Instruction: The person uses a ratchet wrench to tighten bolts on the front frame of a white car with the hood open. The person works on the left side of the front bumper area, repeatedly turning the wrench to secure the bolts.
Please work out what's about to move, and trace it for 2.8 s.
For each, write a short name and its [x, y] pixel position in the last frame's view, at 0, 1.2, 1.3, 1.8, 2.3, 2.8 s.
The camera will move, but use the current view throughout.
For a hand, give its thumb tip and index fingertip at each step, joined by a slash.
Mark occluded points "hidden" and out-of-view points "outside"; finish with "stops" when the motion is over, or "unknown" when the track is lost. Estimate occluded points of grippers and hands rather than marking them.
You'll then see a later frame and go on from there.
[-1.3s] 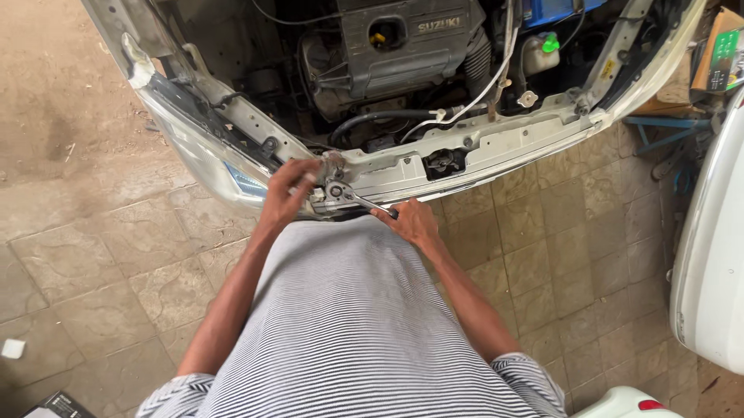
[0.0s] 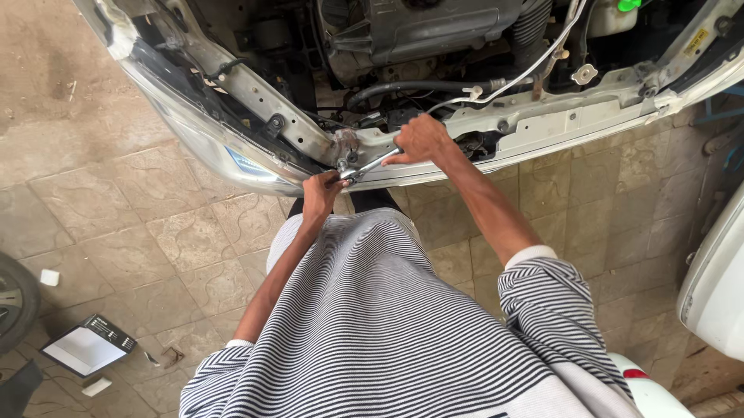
chrome ratchet wrench: [377, 161] [374, 173] [373, 177] [361, 187] [367, 178] [361, 190]
left hand: [346, 181]/[340, 174] [339, 177]/[336, 169] [338, 175]/[335, 168] [341, 167]/[339, 168] [328, 182]/[335, 169] [328, 185]/[334, 167]
right hand: [385, 169]/[416, 146] [377, 182]/[404, 174] [375, 185]/[403, 177] [363, 198]/[383, 210] [374, 184]/[401, 174] [360, 195]/[380, 195]

